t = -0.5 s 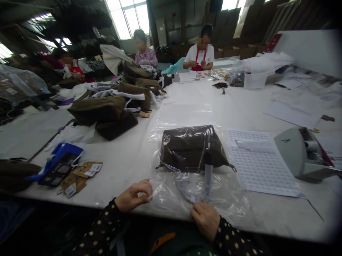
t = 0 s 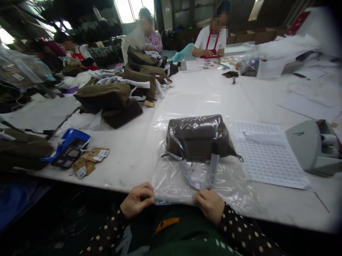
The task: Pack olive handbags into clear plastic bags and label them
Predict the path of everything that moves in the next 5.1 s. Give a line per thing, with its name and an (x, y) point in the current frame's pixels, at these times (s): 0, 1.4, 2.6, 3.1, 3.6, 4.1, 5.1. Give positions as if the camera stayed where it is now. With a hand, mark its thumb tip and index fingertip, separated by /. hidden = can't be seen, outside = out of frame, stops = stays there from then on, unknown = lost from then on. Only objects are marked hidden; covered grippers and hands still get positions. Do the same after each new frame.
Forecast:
olive handbag: (199, 140) (193, 134) (194, 135) (196, 135) (189, 133) (195, 138) (195, 150)
clear plastic bag: (199, 162) (195, 148) (197, 144) (200, 153) (193, 151) (199, 160) (191, 161)
piece of clear tape: hidden hidden outside (285, 141) (186, 129) hidden hidden
left hand: (154, 198)/(155, 200) (201, 156)/(198, 144) (202, 156)/(201, 143) (201, 157)/(198, 146) (201, 159)/(197, 146) (218, 215)/(217, 197) (166, 177)/(169, 175)
right hand: (196, 200)/(195, 201) (318, 170)/(309, 171) outside (285, 142)/(287, 132) (192, 141)/(187, 129) (248, 172)/(241, 177) (225, 165)/(227, 163)

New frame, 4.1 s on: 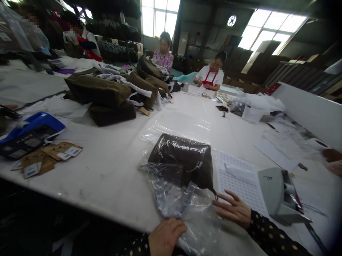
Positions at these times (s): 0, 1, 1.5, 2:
olive handbag: (182, 160) (179, 175) (179, 166) (175, 169)
clear plastic bag: (181, 185) (173, 186) (176, 175) (172, 176)
left hand: outside/(190, 235) (140, 200)/(145, 197) (174, 191)/(175, 174) (175, 188)/(171, 169)
right hand: (225, 209)/(217, 214) (205, 198)/(207, 196) (200, 187)/(201, 187) (176, 161)/(182, 154)

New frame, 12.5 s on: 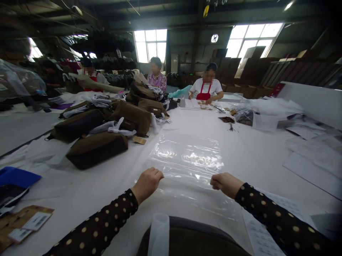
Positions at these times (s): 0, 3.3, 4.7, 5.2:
olive handbag: (192, 240) hidden outside (200, 208)
clear plastic bag: (187, 174) hidden outside (213, 210)

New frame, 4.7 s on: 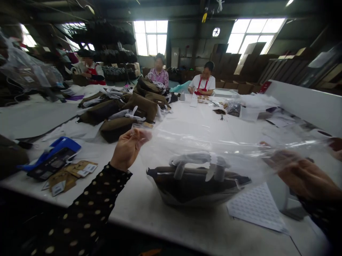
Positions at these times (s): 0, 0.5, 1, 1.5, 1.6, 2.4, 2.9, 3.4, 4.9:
olive handbag: (197, 183) (191, 142) (188, 168) (191, 161) (191, 161) (191, 161) (191, 161) (191, 161) (184, 161)
clear plastic bag: (200, 164) (196, 141) (187, 182) (191, 178) (191, 178) (191, 178) (191, 178) (191, 178) (178, 174)
small barcode sticker: hidden hidden hidden hidden hidden hidden (240, 170) (224, 153) hidden
left hand: (137, 131)/(142, 135) (142, 111)/(145, 121) (150, 183)/(147, 192) (238, 176)/(237, 179) (239, 166)/(238, 167) (237, 166)/(235, 166) (234, 167)/(234, 166) (199, 171)/(204, 167) unknown
right hand: (285, 156)/(270, 153) (260, 139)/(260, 145) (227, 207)/(225, 219) (263, 216)/(260, 211) (263, 212)/(260, 207) (239, 169)/(237, 168) (242, 173)/(241, 172) (224, 152)/(224, 157) (145, 193)/(130, 184)

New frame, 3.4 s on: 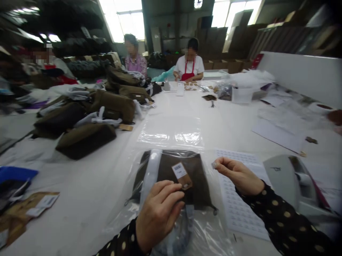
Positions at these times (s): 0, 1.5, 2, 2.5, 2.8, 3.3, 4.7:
olive handbag: (174, 178) (167, 173) (135, 224) (163, 197) (164, 212) (160, 204) (175, 177)
clear plastic bag: (176, 203) (159, 194) (101, 223) (157, 192) (163, 199) (158, 186) (175, 205)
right hand: (214, 164)/(215, 169) (109, 240)/(87, 229) (63, 163)/(88, 163) (259, 150)/(242, 168) (298, 181)/(273, 184) (285, 130)/(281, 133) outside

